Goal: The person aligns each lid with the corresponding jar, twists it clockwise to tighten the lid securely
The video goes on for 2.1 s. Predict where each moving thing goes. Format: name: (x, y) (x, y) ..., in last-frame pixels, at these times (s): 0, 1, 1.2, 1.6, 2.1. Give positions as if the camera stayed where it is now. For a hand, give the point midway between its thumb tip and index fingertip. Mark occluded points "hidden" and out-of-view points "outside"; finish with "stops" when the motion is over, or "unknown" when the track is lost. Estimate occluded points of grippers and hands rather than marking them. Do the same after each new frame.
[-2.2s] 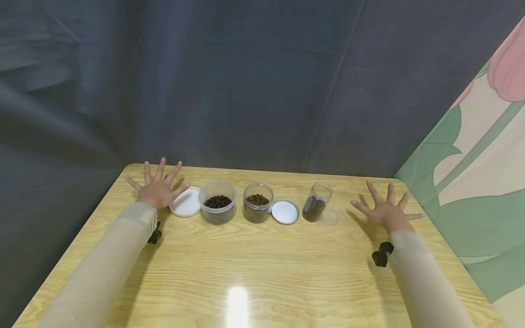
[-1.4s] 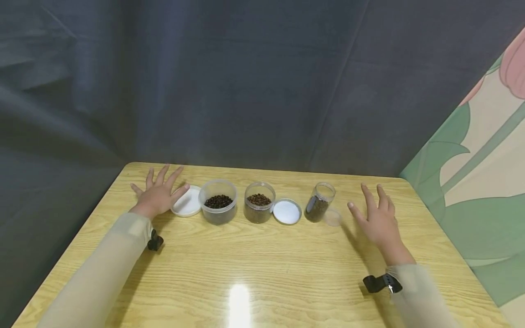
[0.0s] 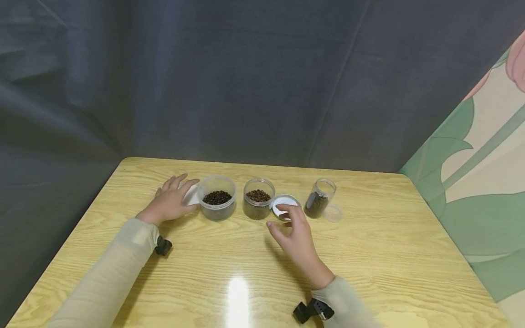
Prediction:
right hand: (278, 215) (237, 217) (236, 214) (233, 209) (228, 201)

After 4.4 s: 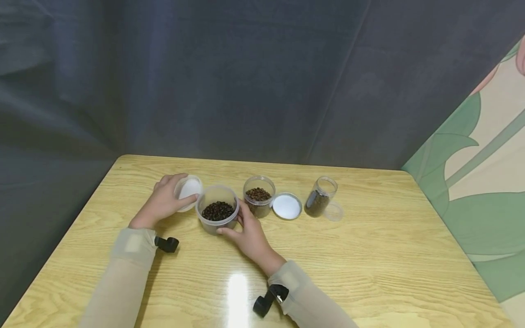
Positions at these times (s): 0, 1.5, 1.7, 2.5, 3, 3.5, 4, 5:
white plastic lid: (188, 192) (192, 187) (199, 190) (211, 200) (208, 203) (204, 207) (208, 210) (222, 216)
wide plastic jar of coffee beans: (218, 210) (223, 225) (223, 225) (224, 227) (224, 226) (224, 226) (224, 227) (224, 234)
left hand: (198, 185) (193, 178) (200, 182) (211, 195) (208, 197) (202, 206) (207, 209) (222, 215)
right hand: (232, 213) (240, 226) stops

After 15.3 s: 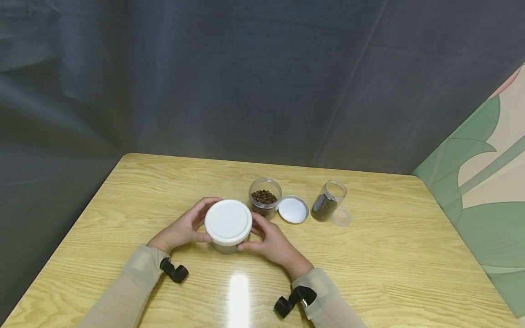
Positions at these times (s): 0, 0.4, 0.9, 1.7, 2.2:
white plastic lid: (228, 220) (228, 220) (227, 218) (217, 203) (214, 194)
wide plastic jar of coffee beans: (229, 240) (228, 240) (227, 237) (218, 222) (215, 213)
left hand: (224, 217) (225, 217) (221, 217) (208, 201) (203, 193)
right hand: (245, 229) (245, 229) (243, 227) (231, 214) (230, 205)

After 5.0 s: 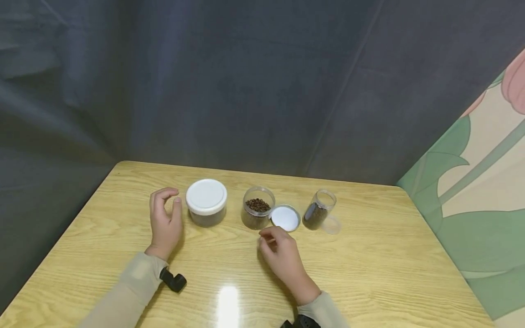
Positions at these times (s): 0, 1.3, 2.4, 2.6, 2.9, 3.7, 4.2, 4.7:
medium clear jar of coffee beans: (258, 208) (258, 208) (258, 207) (256, 209) (255, 212) (253, 223) stops
metal lid with white lining: (285, 218) (285, 218) (280, 215) (280, 215) (279, 216) (279, 216) (278, 212) (281, 208)
left hand: (184, 195) (253, 207) (256, 204) (255, 206) (252, 209) (251, 219) stops
right hand: (266, 237) (284, 213) (279, 215) (279, 214) (278, 215) (277, 215) (280, 207) (285, 200)

